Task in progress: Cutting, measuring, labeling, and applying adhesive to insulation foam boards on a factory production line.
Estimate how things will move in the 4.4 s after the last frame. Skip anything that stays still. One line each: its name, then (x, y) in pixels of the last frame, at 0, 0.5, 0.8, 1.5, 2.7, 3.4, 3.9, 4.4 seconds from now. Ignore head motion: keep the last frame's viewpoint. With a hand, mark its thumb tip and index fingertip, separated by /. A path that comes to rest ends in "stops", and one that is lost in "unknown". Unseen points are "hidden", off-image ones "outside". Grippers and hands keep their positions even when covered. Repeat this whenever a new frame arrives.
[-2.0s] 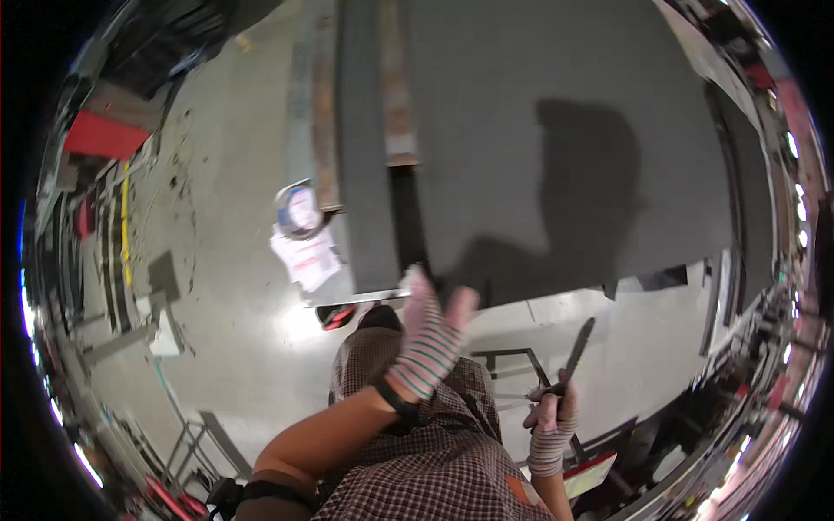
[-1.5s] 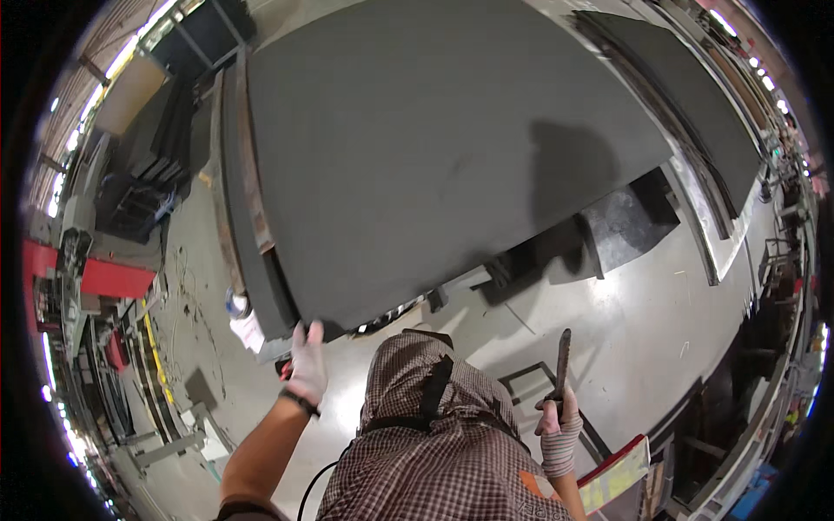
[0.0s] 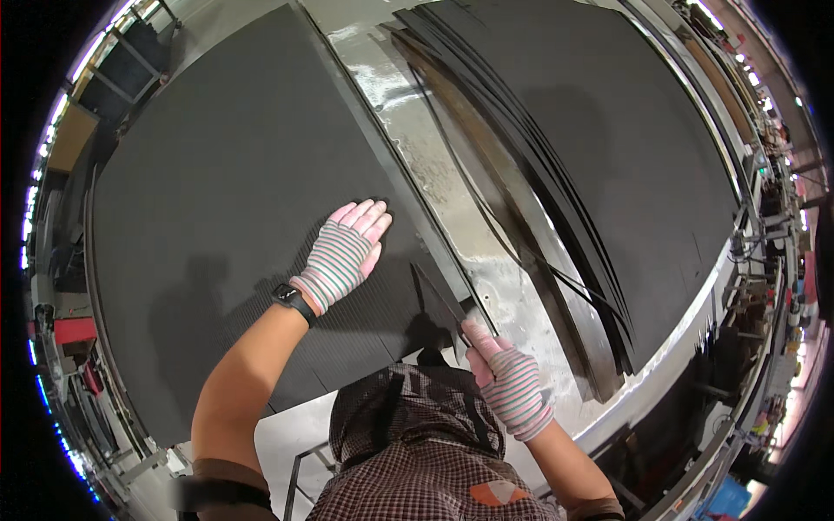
long-bladed knife: (453, 310) (447, 309) (424, 266) (454, 305) (458, 361) (454, 361) (444, 362) (436, 362)
left hand: (375, 247)/(386, 217) (384, 252)/(394, 222) (385, 249)/(394, 226) (380, 240)/(393, 224) (374, 236)/(391, 225) (361, 236)/(381, 224) stops
right hand: (475, 357)/(468, 323) (480, 368)/(476, 336) (454, 325)/(446, 286) (477, 370)/(468, 326) (463, 381)/(479, 380) (463, 373)/(463, 378) (448, 349)/(448, 354) (451, 375)/(456, 375)

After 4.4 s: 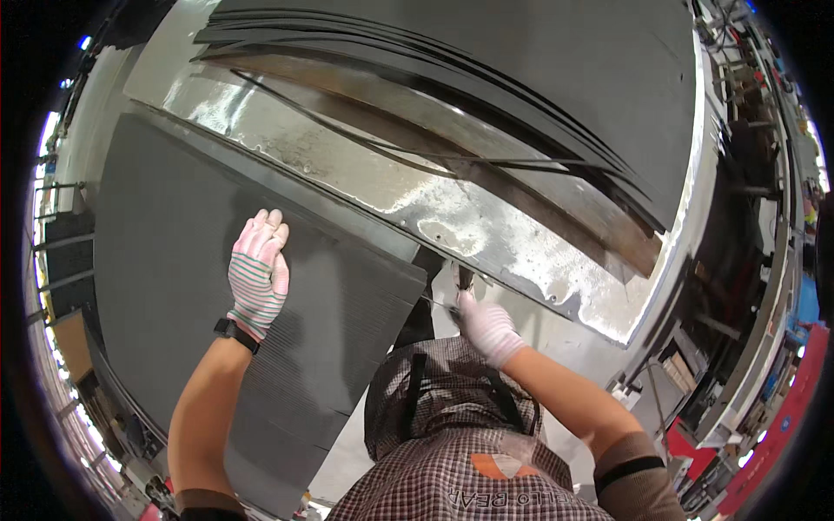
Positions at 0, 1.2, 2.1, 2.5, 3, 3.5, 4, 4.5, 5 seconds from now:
long-bladed knife: (450, 309) (213, 332) stops
black foam offcut strip: (274, 195) (378, 225) (595, 373) hidden hidden hidden hidden hidden hidden
rusty steel bar: hidden hidden (175, 449) (175, 449) (175, 449) (175, 449) (175, 449) (177, 449) (194, 472)
left hand: (275, 254)/(284, 230) (296, 250)/(298, 229) (564, 329)/(562, 333) (502, 347)/(481, 337) (396, 441)/(397, 434) (309, 513)/(306, 514) (279, 508)/(273, 505) (263, 504)/(251, 500) (254, 495)/(237, 492)
right hand: (467, 316)/(473, 313) (441, 297)/(470, 267) (673, 415)/(668, 418) (649, 313)/(645, 303) (536, 376)/(534, 366) (305, 498)/(306, 496) (248, 483)/(234, 479) (236, 464)/(224, 462) (256, 487)/(244, 482)

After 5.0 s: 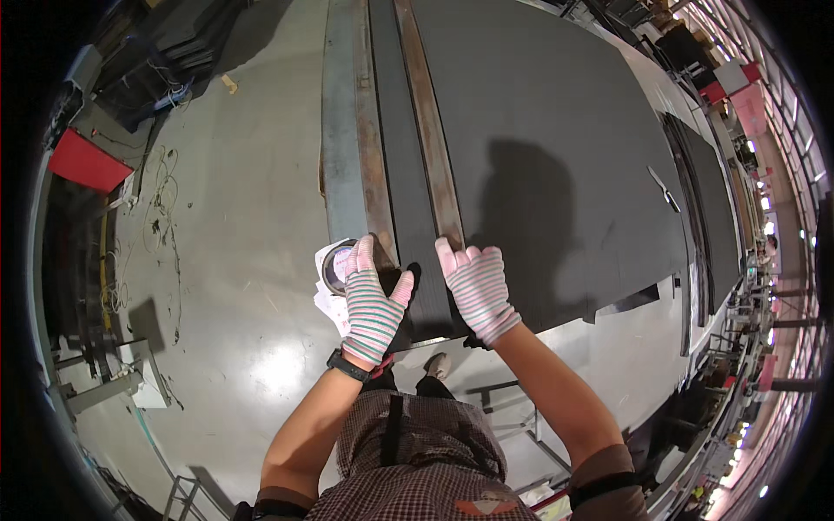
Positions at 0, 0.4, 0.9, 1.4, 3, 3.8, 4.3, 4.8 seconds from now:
long-bladed knife: (665, 190) (665, 190) (665, 190) (665, 190) (665, 190) (665, 190) (665, 190) (622, 184)
rusty steel bar: (427, 124) (438, 178) (441, 206) (455, 315) (690, 372) (670, 170) (665, 140) (665, 140)
rusty steel bar: (371, 137) (368, 137) (369, 127) (365, 106) (321, 111) hidden hidden (409, 163)
left hand: (407, 277)/(370, 238) (406, 279)/(367, 238) (395, 272)/(363, 234) (395, 260)/(357, 222) (330, 160)/(330, 156) (541, 237)/(530, 214) (571, 246)/(561, 214) (622, 303)/(616, 286)
right hand: (456, 268)/(447, 243) (471, 384)/(458, 361) (445, 396)/(462, 370) (468, 502)/(467, 475) (625, 450)/(627, 446) (674, 185)/(670, 183) (667, 195)/(665, 178) (633, 228)/(633, 186)

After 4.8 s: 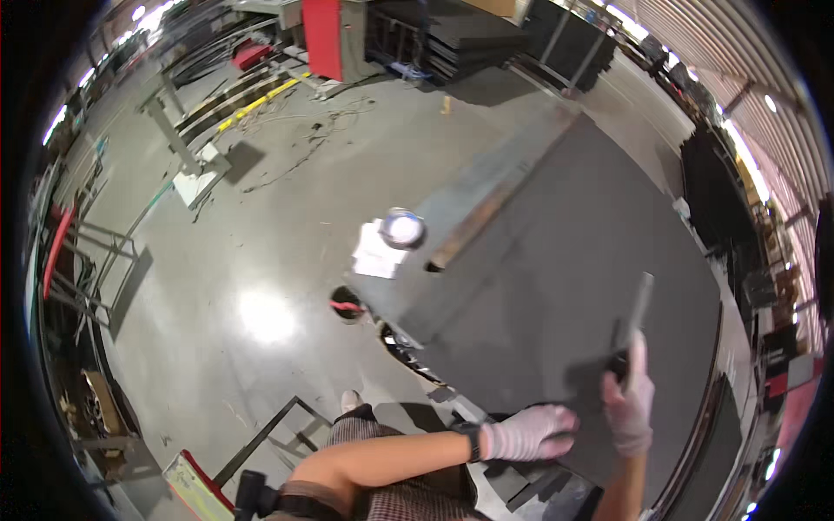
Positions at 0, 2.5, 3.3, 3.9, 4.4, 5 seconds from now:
long gray metal bar: hidden hidden (568, 301) (568, 301) (565, 295) (585, 264)
left hand: (560, 448)/(567, 430) (564, 114)/(562, 118) (631, 132)/(624, 130) (637, 152)/(634, 149) (638, 193)/(634, 190) (637, 210)/(633, 211)
right hand: (620, 379)/(642, 337) (572, 120)/(572, 120) (618, 154)/(613, 155) (591, 233)/(584, 231) (574, 278)/(568, 291) (594, 249)/(589, 263)

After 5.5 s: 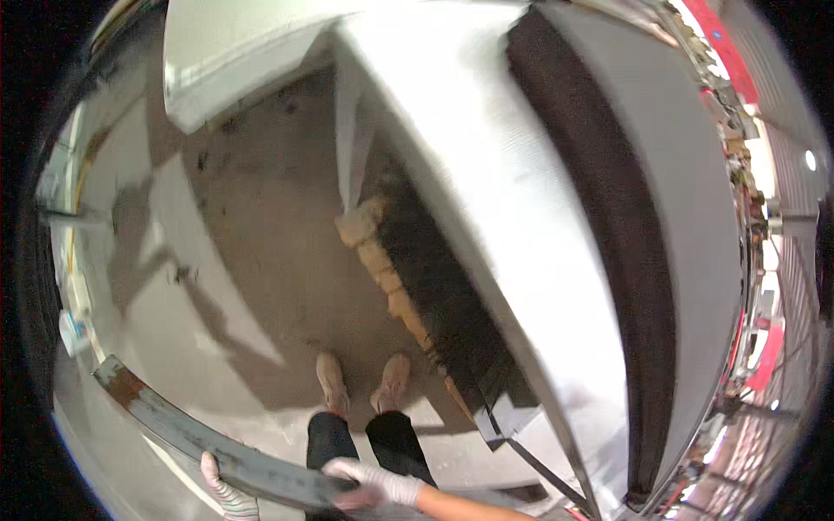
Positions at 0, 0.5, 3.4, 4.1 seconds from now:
long gray metal bar: (280, 479) (431, 437) (577, 421) (548, 412)
left hand: (202, 458)/(223, 441) (332, 358)/(387, 322) outside outside/(348, 25)
right hand: (340, 505)/(334, 484) outside (620, 493)/(610, 484) (612, 501)/(602, 495)

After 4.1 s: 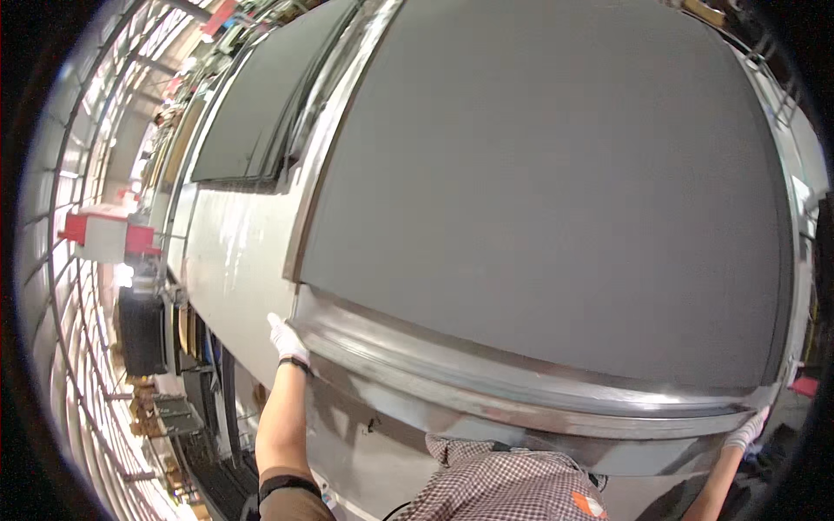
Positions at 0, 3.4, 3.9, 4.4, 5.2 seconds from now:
long gray metal bar: (528, 406) (496, 396) (459, 357) (533, 390) (604, 379)
left hand: (268, 311)/(284, 313) (271, 303)/(295, 298) (273, 302)/(293, 301) (267, 291)/(283, 286) (260, 261)/(272, 267)

